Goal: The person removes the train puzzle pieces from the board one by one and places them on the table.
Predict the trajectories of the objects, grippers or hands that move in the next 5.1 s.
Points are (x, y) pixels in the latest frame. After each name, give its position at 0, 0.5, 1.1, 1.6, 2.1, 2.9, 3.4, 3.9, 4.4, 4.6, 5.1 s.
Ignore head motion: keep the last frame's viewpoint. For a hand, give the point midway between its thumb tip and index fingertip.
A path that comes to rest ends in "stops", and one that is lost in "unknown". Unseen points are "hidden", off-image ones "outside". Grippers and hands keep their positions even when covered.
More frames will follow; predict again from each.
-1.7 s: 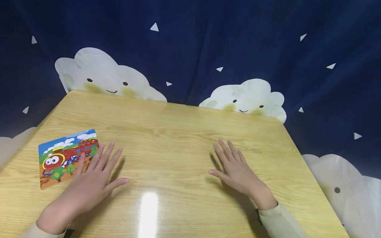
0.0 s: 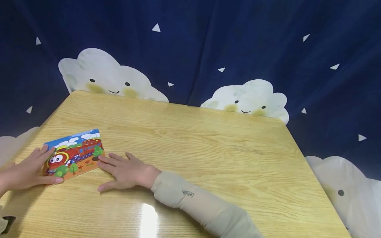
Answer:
train picture puzzle board: (74, 156) (83, 156) (104, 155) (122, 156) (143, 158) (173, 162) (185, 167) (189, 169) stops
puzzle piece with cloud and red carriage roof: (90, 138) (99, 138) (119, 139) (136, 140) (156, 143) (186, 149) (198, 154) (201, 156) stops
puzzle piece with cloud, sky and green strip: (73, 141) (82, 141) (103, 141) (121, 142) (142, 144) (173, 148) (185, 152) (188, 154) stops
corner puzzle piece with sky and train chimney: (55, 146) (65, 144) (88, 142) (108, 143) (130, 143) (161, 146) (172, 150) (175, 152) stops
puzzle piece with red carriage windows and treetop: (93, 149) (101, 150) (121, 151) (138, 153) (157, 155) (186, 162) (198, 168) (202, 170) stops
puzzle piece with red train body and blue wheels: (75, 155) (83, 154) (105, 154) (122, 155) (143, 156) (172, 161) (185, 166) (188, 168) stops
puzzle piece with the train's face: (57, 160) (66, 159) (88, 157) (107, 157) (129, 157) (160, 161) (171, 164) (174, 167) (177, 167) stops
left hand: (59, 162) (68, 161) (91, 161) (110, 161) (132, 162) (161, 166) (172, 170) unknown
right hand: (98, 175) (107, 177) (127, 179) (145, 182) unknown

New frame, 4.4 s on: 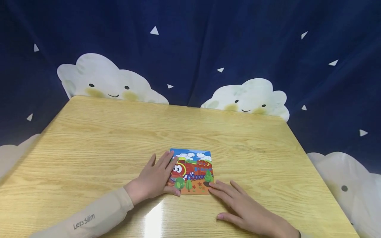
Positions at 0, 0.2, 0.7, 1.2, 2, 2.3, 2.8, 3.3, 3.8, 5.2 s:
puzzle piece with cloud and red carriage roof: (204, 157) (204, 157) (204, 157) (204, 158) (223, 157) (241, 157) (245, 157) stops
left hand: (181, 174) (186, 173) (202, 182) unknown
right hand: (214, 201) (214, 186) (210, 157) (208, 155) (227, 154) (244, 154) (248, 155) (248, 154) (217, 152) (191, 154)

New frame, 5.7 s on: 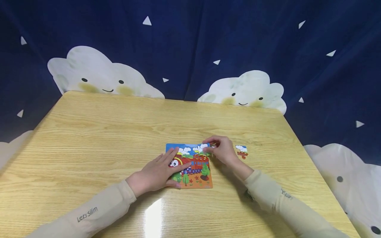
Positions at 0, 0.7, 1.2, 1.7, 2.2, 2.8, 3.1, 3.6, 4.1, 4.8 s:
puzzle piece with cloud, sky and green strip: (202, 149) (228, 148) stops
corner puzzle piece with sky and train chimney: (173, 148) (173, 148) (173, 148) (173, 148) (173, 148) (173, 148) (173, 148) (174, 149) (174, 149) (205, 147)
right hand: (204, 146) (230, 145) (230, 146) (229, 145) (219, 144) (185, 149) (182, 149) (177, 150) (178, 149) (206, 146)

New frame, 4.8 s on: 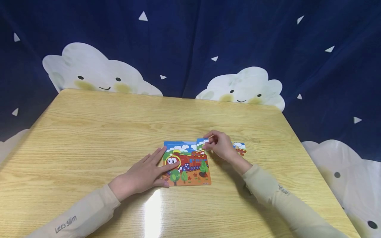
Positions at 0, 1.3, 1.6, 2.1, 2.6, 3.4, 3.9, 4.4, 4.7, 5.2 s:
corner puzzle piece with sky and train chimney: (203, 144) (213, 144) stops
puzzle piece with red carriage windows and treetop: (201, 163) (201, 163) (201, 163) (201, 163) (199, 163) (199, 163) (200, 162) (205, 163) (218, 162) (236, 161)
left hand: (176, 174) (176, 174) (176, 174) (188, 177) (196, 180) unknown
right hand: (205, 143) (215, 142) (215, 143) (211, 147) (203, 158) (203, 159) (202, 159) (209, 157) (222, 158) (240, 157)

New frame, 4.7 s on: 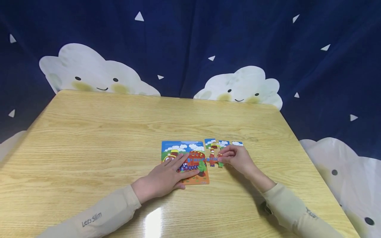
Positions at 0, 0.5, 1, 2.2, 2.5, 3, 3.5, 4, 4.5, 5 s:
puzzle piece with red carriage windows and treetop: (216, 161) (233, 159) (240, 159) stops
puzzle piece with red train body and blue wheels: (186, 164) (186, 164) (186, 164) (186, 164) (186, 164) (186, 164) (186, 164) (184, 160) (184, 160) (194, 157)
right hand: (220, 157) (238, 156) (245, 155) (244, 153) (228, 154) (197, 154) (191, 154) (187, 155) (185, 156) (197, 155)

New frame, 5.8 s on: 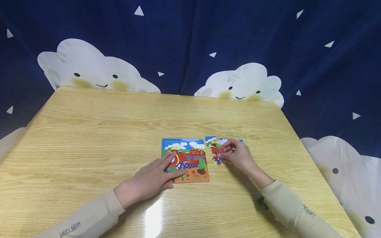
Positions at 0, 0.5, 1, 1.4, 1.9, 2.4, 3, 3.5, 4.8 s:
puzzle piece with red train body and blue wheels: (218, 155) (227, 156) stops
right hand: (221, 152) (230, 153) (231, 154) (229, 152) (207, 150) (186, 152) (180, 151) (178, 155) (176, 156)

